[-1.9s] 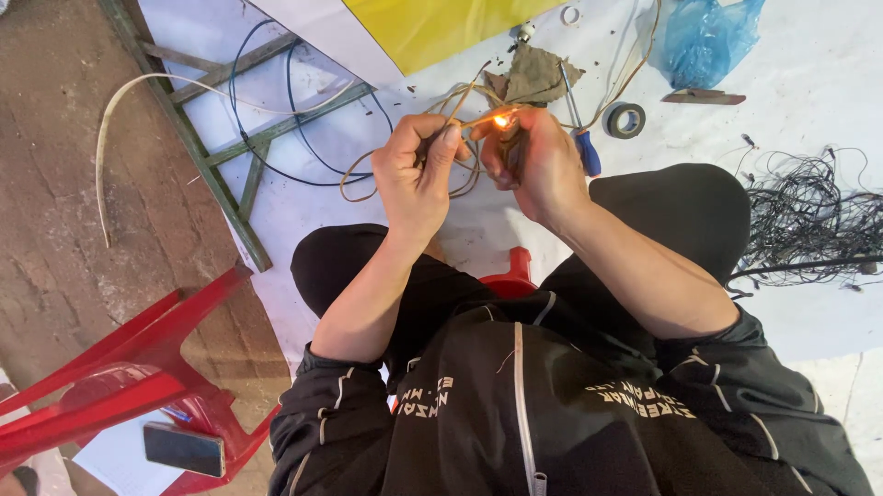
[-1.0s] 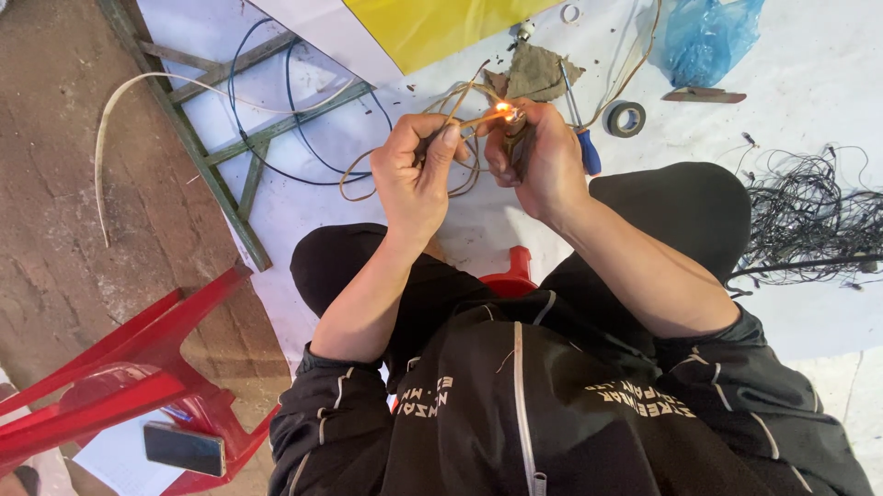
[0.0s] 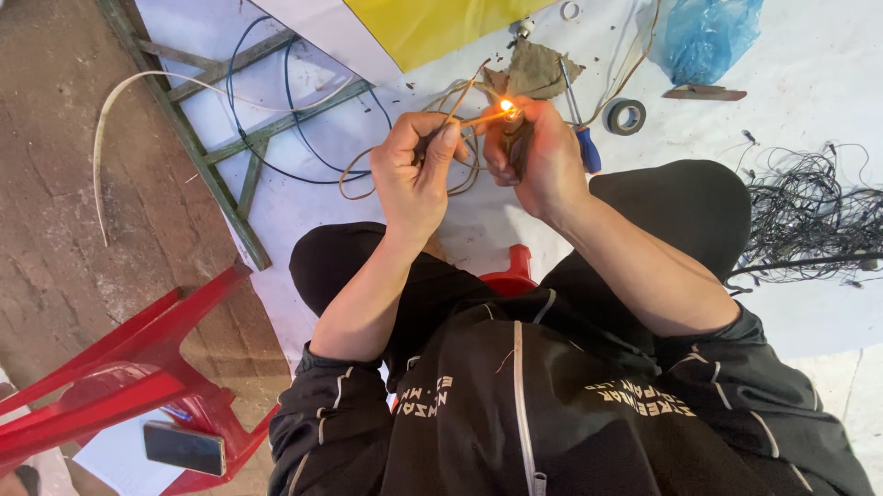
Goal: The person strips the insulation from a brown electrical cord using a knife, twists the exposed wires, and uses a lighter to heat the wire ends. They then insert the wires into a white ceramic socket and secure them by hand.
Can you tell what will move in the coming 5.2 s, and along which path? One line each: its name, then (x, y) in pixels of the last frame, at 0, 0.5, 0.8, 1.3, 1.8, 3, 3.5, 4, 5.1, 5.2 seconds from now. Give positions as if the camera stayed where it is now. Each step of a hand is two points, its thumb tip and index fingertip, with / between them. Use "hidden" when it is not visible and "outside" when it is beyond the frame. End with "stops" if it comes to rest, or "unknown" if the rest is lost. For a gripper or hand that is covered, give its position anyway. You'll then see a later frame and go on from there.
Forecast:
yellow lighter: (517, 138) (521, 135) (520, 136) (527, 135) (520, 139) (514, 136) (542, 91) (509, 164) (494, 178) (494, 178)
blue-handled screwdriver: (581, 128) (581, 128) (581, 128) (581, 128) (581, 128) (581, 128) (581, 128) (581, 128) outside outside
left hand: (452, 123)/(459, 136) (457, 133)/(458, 138) (462, 133)/(460, 138) (465, 135)/(466, 141) (459, 127)/(463, 137) (451, 118)/(452, 137) (443, 116)/(441, 130) (425, 128)/(433, 126) (537, 85)/(536, 93) (539, 87)/(540, 91)
right hand: (522, 105)/(478, 123) (519, 111)/(491, 128) (519, 108)/(503, 131) (530, 99)/(501, 116) (525, 106)/(489, 122) (518, 100)/(482, 132) (586, 35)/(528, 52) (506, 136)/(511, 136) (665, 30)/(646, 35) (651, 49)/(632, 37)

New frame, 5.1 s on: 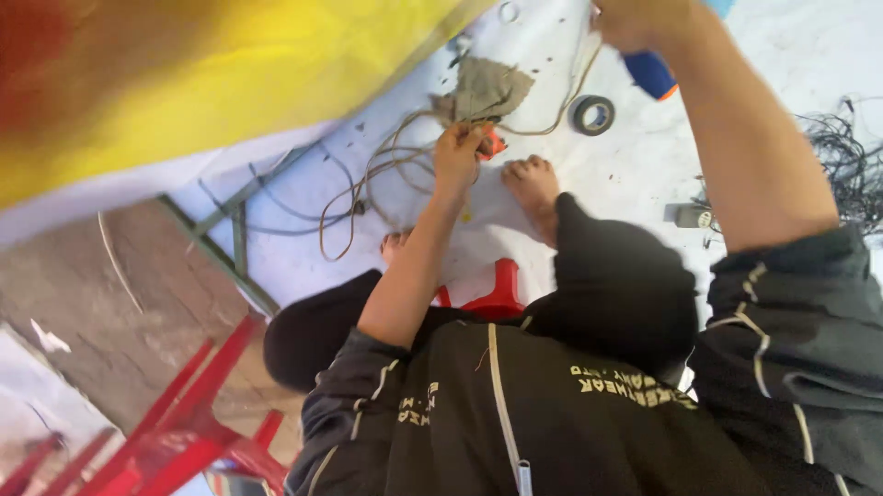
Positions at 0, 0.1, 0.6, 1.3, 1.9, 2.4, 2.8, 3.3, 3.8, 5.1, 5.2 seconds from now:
brown electrical cord: (403, 168) (406, 162) (408, 166) (416, 161) (434, 145) (462, 157) (409, 266) (370, 276) (357, 245) (352, 270) (349, 269)
blue-handled screwdriver: (635, 58) (642, 86) (552, 109) (554, 128) (547, 129) (511, 122) stops
left hand: (481, 127)/(482, 136) (491, 117)/(493, 121) (491, 102)/(491, 106) (498, 96)/(500, 104) (496, 114)/(496, 126) (482, 180)/(489, 191) (410, 267)/(420, 276) (379, 280)/(388, 288) (380, 269)/(383, 280) (369, 274)/(375, 285) (368, 272)/(372, 286)
right hand: (616, 36)/(599, 41) (603, 61)/(583, 47) (563, 141)/(547, 114) (544, 151)/(534, 111) (536, 156)/(531, 107) (535, 130)/(524, 110) (436, 270)/(413, 257) (388, 287)/(385, 272) (398, 248)/(396, 243) (366, 281)/(361, 262) (365, 280)/(349, 269)

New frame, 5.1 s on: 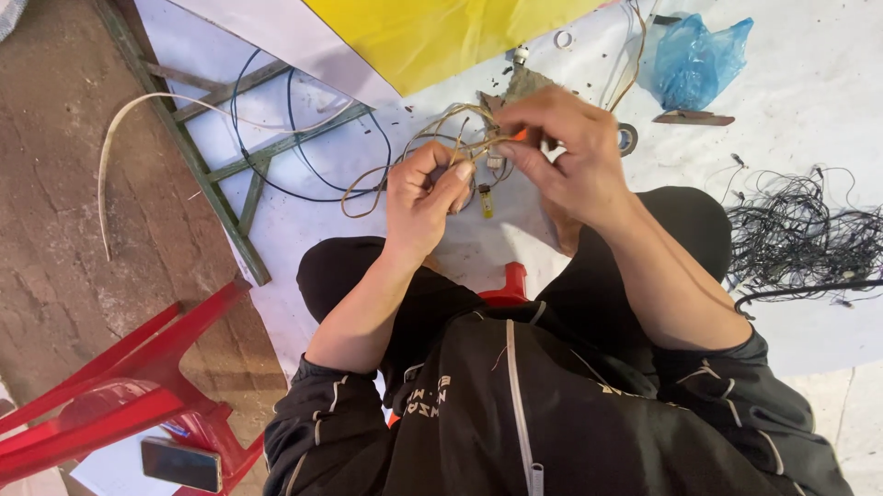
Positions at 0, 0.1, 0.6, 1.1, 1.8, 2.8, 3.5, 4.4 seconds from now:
left hand: (470, 165)/(468, 181) (468, 165)/(464, 182) (472, 178)/(464, 194) (458, 177)/(434, 198) (481, 187)/(474, 194) (471, 180)/(468, 198) (485, 188)/(479, 203) (478, 185)/(458, 204)
right hand: (491, 145)/(494, 124) (491, 143)/(489, 120) (482, 171)/(494, 170) (590, 86)/(578, 96) (493, 156)/(504, 166) (485, 170)/(493, 167) (489, 176)/(499, 176) (504, 181)/(493, 160)

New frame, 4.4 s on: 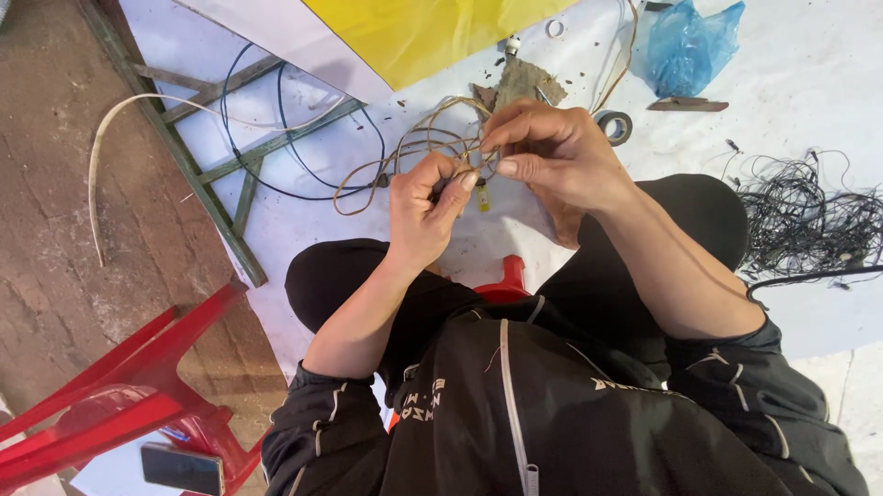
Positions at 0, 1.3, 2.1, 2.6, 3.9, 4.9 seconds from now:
brown electrical cord: (453, 143) (458, 142) (440, 137) (452, 141) (450, 137) (425, 133)
left hand: (471, 174)/(451, 194) (478, 169)/(458, 189) (469, 167)/(471, 174) (473, 171)/(447, 191) (484, 165)/(470, 184) (533, 103)/(543, 89)
right hand: (496, 168)/(485, 148) (511, 146)/(499, 127) outside/(699, 23) (524, 131)/(493, 145) (500, 152)/(503, 143) (597, 113)/(565, 113)

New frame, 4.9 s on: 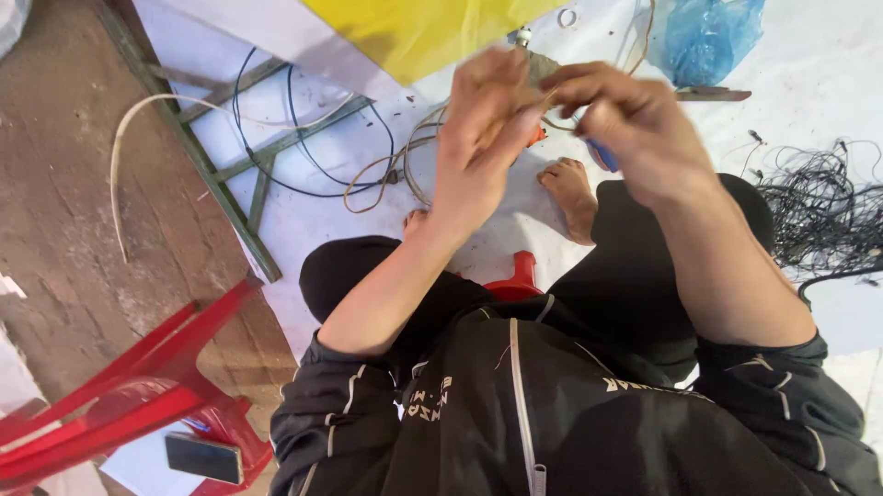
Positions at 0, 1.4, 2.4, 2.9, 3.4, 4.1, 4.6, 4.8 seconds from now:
brown electrical cord: (428, 143) outside (635, 97) outside (688, 44) (533, 166) (506, 160) (497, 154)
white ceramic socket: (521, 36) (508, 55) (527, 41) (536, 41) (546, 41) (520, 139) (484, 132) (472, 130)
left hand: (537, 114)/(547, 99) (500, 68)/(506, 50) (514, 67)/(515, 70) (510, 67)/(510, 35) (539, 56)/(540, 35) (504, 156)/(512, 94) (474, 150)/(480, 94) (463, 147)/(471, 93)
right hand: (604, 121)/(571, 120) (876, 99)/(847, 111) (824, 164)/(819, 166) (829, 140)/(796, 162) (778, 163)/(763, 167) (551, 171)/(556, 162) (519, 157)/(523, 152) (512, 152)/(516, 147)

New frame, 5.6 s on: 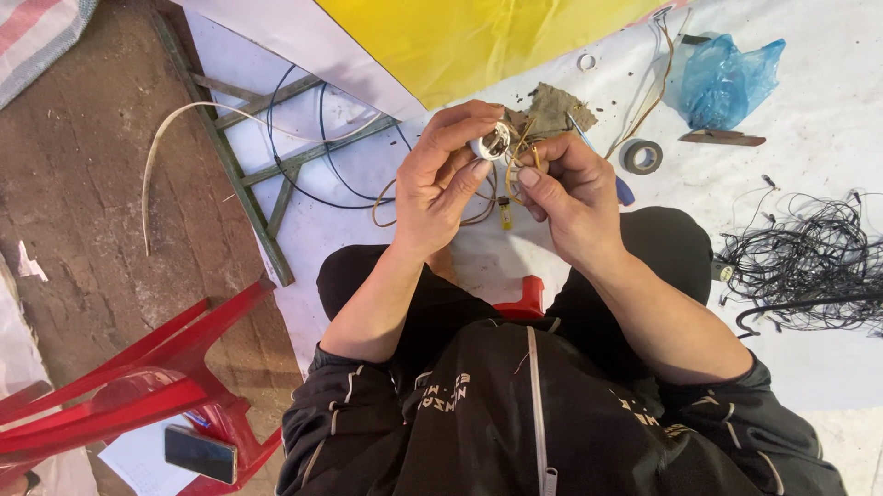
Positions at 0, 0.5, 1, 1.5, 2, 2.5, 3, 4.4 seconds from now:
brown electrical cord: (513, 165) (510, 165) (506, 169) (505, 171) (500, 167) (496, 169) (521, 144) (485, 183)
white ceramic socket: (491, 141) (491, 141) (496, 143) (498, 142) (493, 146) (485, 149) (479, 138) (461, 151)
left hand: (487, 159)/(492, 119) (489, 159)/(494, 130) (494, 162)/(496, 118) (492, 161)/(499, 119) (490, 164)/(491, 122) (474, 163)/(476, 121) (468, 158)/(466, 120) (470, 174)/(460, 121)
right hand: (521, 171)/(526, 164) (517, 173)/(522, 166) (512, 175)/(519, 168) (510, 174)/(514, 165) (488, 178)/(490, 169) (481, 181)/(504, 156) (651, 112)/(651, 103) (504, 165)/(506, 155)

